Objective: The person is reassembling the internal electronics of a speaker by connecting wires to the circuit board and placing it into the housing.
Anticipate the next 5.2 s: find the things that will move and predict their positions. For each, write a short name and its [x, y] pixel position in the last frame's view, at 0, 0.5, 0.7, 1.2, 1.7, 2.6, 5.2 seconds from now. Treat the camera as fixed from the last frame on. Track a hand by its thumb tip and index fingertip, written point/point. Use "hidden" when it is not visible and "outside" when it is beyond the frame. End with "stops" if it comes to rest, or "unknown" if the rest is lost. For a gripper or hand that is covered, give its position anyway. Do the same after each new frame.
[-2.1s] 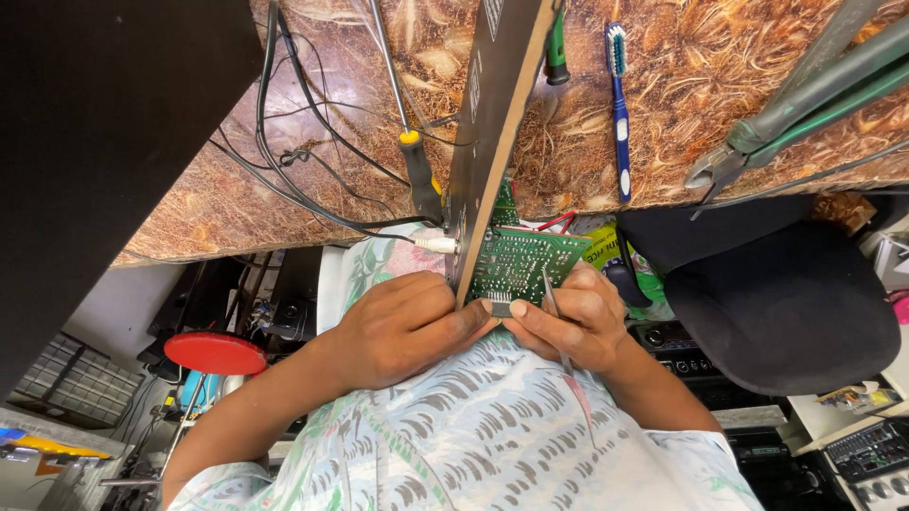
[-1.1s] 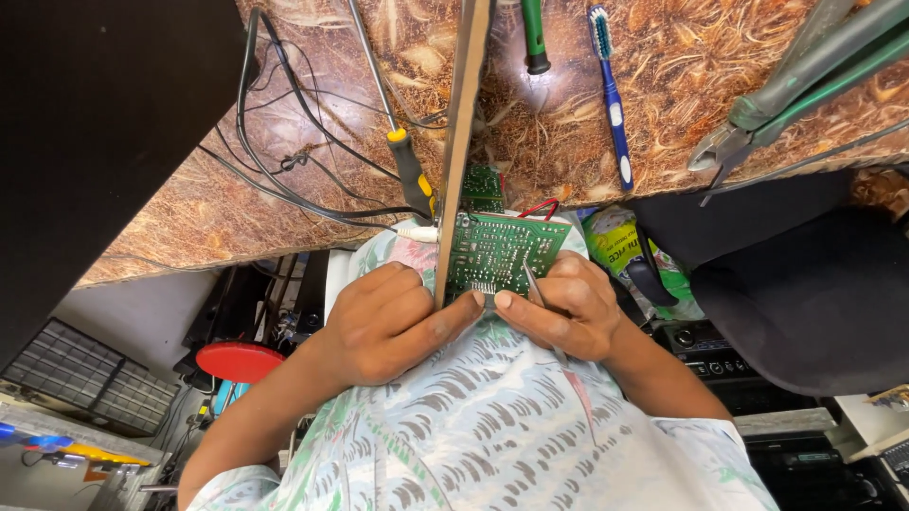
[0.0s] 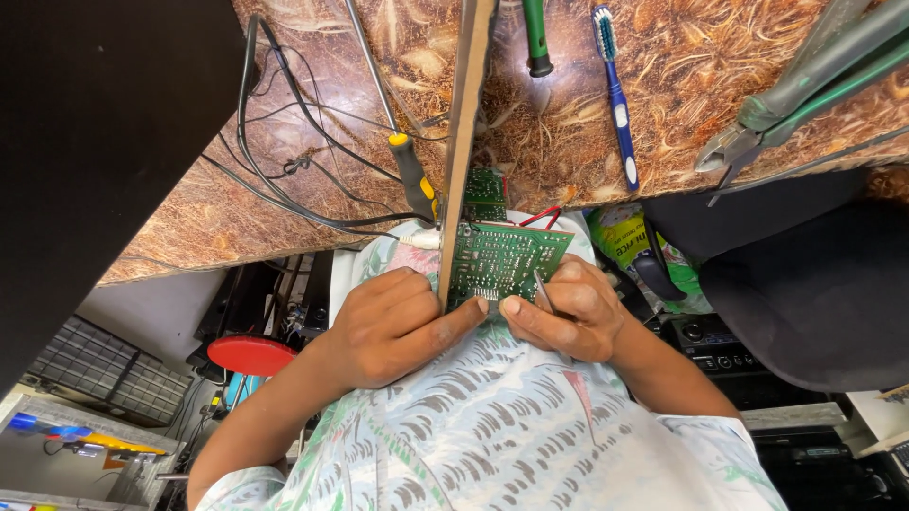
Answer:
metal tweezers: [544, 299] [551, 295] [592, 321] [604, 350] [592, 354] [589, 352] [608, 366]
right hand: [512, 304]/[510, 307] [557, 343]/[525, 312] [578, 335]/[578, 298] [558, 348]/[544, 329] [549, 343]/[524, 329] [545, 339]/[520, 333] [579, 397]/[536, 376]

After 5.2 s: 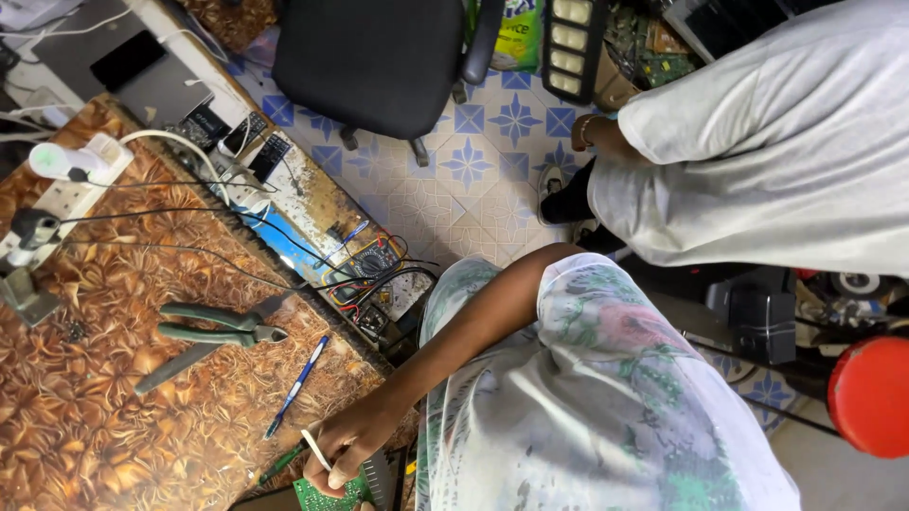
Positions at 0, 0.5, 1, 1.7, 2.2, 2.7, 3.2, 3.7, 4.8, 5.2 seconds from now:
metal tweezers: [318, 453] [301, 458] [297, 466] [268, 465] [291, 502] outside outside outside outside outside
green circuit board with attached wooden panel: hidden hidden [335, 509] [307, 493] outside outside outside stops
right hand: [329, 481]/[345, 495] [315, 489]/[336, 498] [308, 501]/[330, 505] [272, 496]/[293, 493] outside outside outside outside outside outside

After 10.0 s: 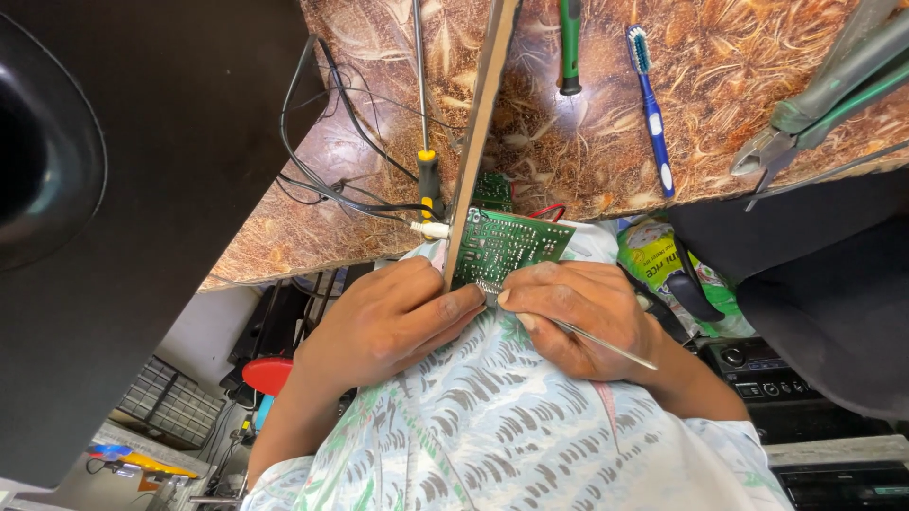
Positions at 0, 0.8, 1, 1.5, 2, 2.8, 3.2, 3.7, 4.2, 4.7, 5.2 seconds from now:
metal tweezers: [568, 326] [654, 355] [637, 358] [493, 385] [490, 289] [506, 290] [511, 286] [508, 301] [509, 307] [526, 346] [510, 390]
green circuit board with attached wooden panel: [508, 247] [511, 260] [515, 269] [465, 309] [470, 275] [471, 271] [480, 263] [479, 277] [483, 282] [487, 300] [500, 264]
left hand: [469, 306]/[489, 292] [467, 307]/[483, 299] [470, 316]/[484, 308] [440, 355]/[446, 340] [433, 351]/[441, 326] [444, 344]/[454, 315] [459, 342]/[467, 310] [457, 347]/[463, 319] [457, 349]/[466, 317] [450, 365]/[448, 346] [459, 321]/[452, 306]
right hand: [526, 314]/[503, 304] [603, 351]/[575, 329] [602, 369]/[582, 334] [470, 375]/[474, 329] [485, 279]/[488, 275] [493, 285]/[500, 271] [509, 281]/[509, 266] [502, 290]/[505, 279] [501, 296]/[502, 286] [498, 317]/[503, 306] [487, 319]/[481, 305]

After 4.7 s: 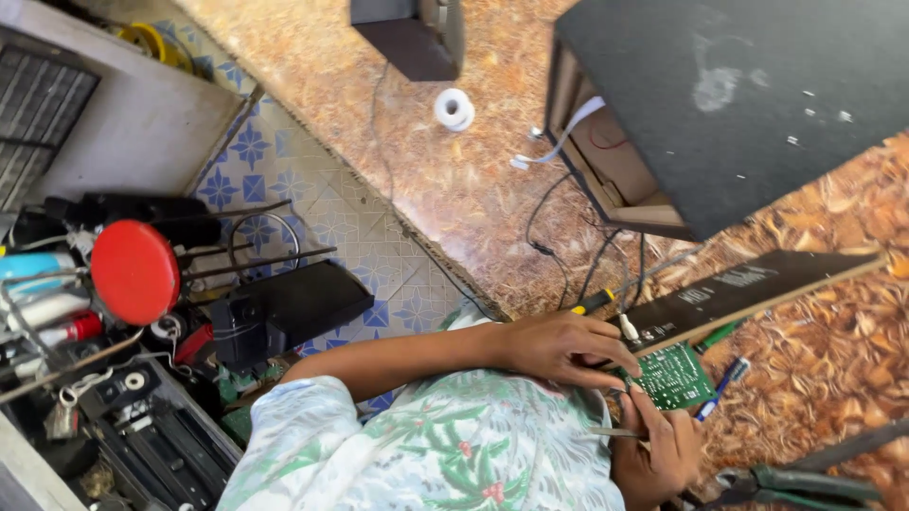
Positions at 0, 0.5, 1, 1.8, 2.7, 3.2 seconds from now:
metal tweezers: [619, 431] [625, 438] [635, 434] [648, 427] [642, 426] [640, 424]
left hand: [617, 387]/[637, 375] [628, 374]/[652, 361] [618, 381]/[639, 353] [630, 364]/[640, 369] stops
right hand: [623, 398]/[633, 395] [641, 389]/[645, 379] [647, 389]/[649, 378] [655, 387]/[656, 377] [647, 383]/[651, 373] [646, 382]/[648, 373]

